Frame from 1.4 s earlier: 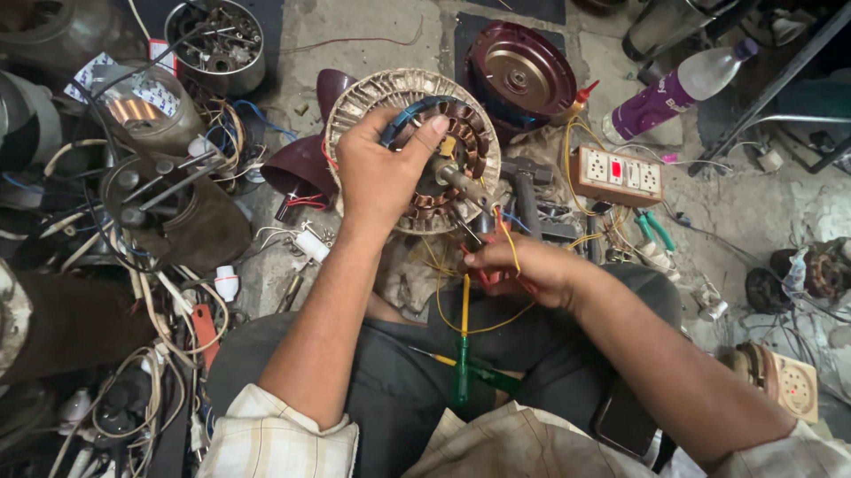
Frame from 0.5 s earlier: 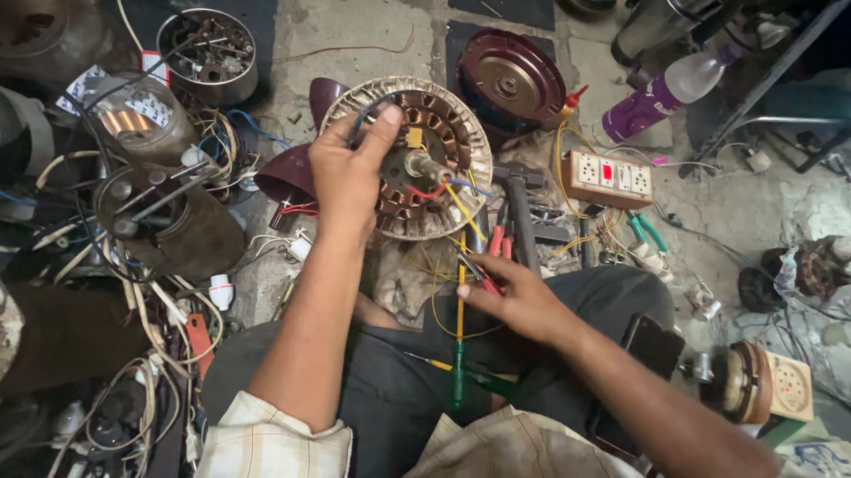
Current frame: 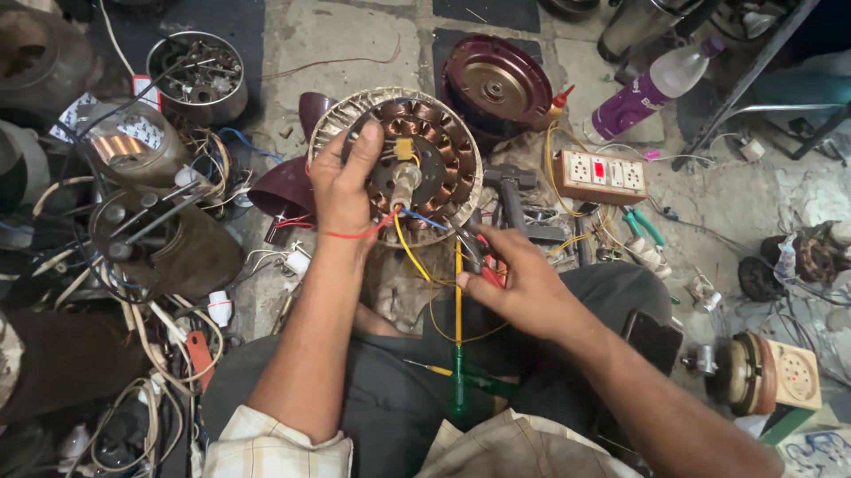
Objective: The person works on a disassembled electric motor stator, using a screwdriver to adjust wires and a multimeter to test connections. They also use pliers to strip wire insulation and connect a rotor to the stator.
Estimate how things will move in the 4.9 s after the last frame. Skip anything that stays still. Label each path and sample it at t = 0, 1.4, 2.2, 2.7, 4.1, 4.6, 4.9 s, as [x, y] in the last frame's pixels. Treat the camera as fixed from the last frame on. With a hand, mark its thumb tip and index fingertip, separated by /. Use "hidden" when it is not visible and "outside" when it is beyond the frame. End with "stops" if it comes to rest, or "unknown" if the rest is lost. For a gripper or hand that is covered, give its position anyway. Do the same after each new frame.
copper-wound motor stator with shaft and wires: [408, 159] [414, 152] [392, 147] [422, 147] [431, 156] [425, 157] [417, 153]
red-handled wire stripper: [484, 263] [493, 249] [531, 245] [527, 238] [498, 231] stops
left hand: [372, 129]/[382, 122] [366, 127]/[375, 117] [338, 122]/[371, 106] [375, 124]/[385, 106] [427, 153]/[399, 146] [410, 145]/[385, 144] [394, 138]/[380, 143]
right hand: [465, 282]/[477, 227] [475, 268]/[484, 230] [535, 263]/[520, 244] [510, 261]/[515, 201] [486, 254]/[478, 204] [488, 253]/[485, 210] [492, 252]/[485, 209]

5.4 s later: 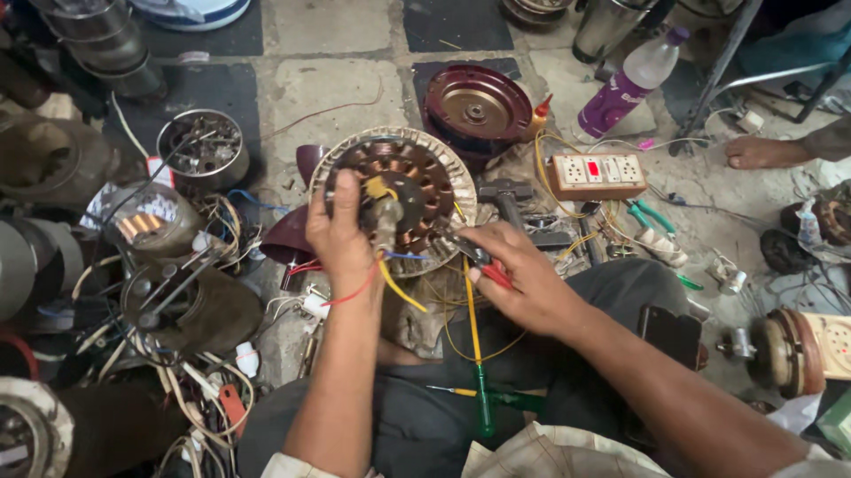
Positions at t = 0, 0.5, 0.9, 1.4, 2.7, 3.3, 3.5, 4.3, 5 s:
copper-wound motor stator with shaft and wires: [390, 197] [389, 193] [396, 189] [377, 190] [336, 180] [321, 177] [320, 177] [342, 182] [342, 183]
red-handled wire stripper: [484, 263] [497, 261] [485, 252] [474, 251] [366, 252] stops
small yellow tester screwdriver: [460, 211] [460, 211] [460, 211] [460, 211] [461, 146] [429, 189] [428, 209] [431, 232] [434, 229]
left hand: [344, 175]/[349, 165] [346, 174]/[351, 161] [362, 173]/[359, 174] [332, 171]/[338, 169] [276, 164]/[292, 151] [254, 167]/[286, 147] [257, 169]/[277, 158] [279, 169]/[305, 159] [293, 166]/[302, 159]
right hand: [478, 280]/[461, 232] [502, 288]/[483, 243] [494, 279]/[476, 226] [493, 280]/[466, 228] [458, 166]/[473, 122] [447, 192]/[468, 177] [443, 212]/[457, 206] [437, 236]/[435, 239] [442, 230]/[441, 233]

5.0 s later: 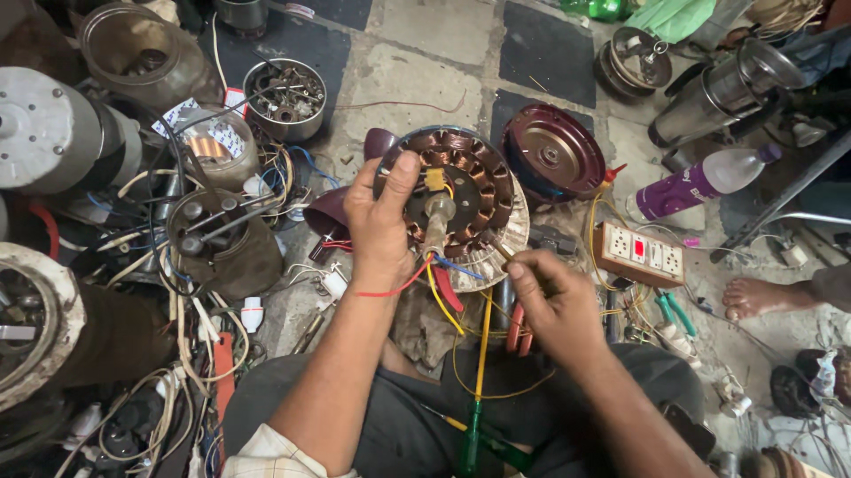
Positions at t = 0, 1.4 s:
left hand: [408, 159]/[414, 155] [412, 158]/[440, 158]

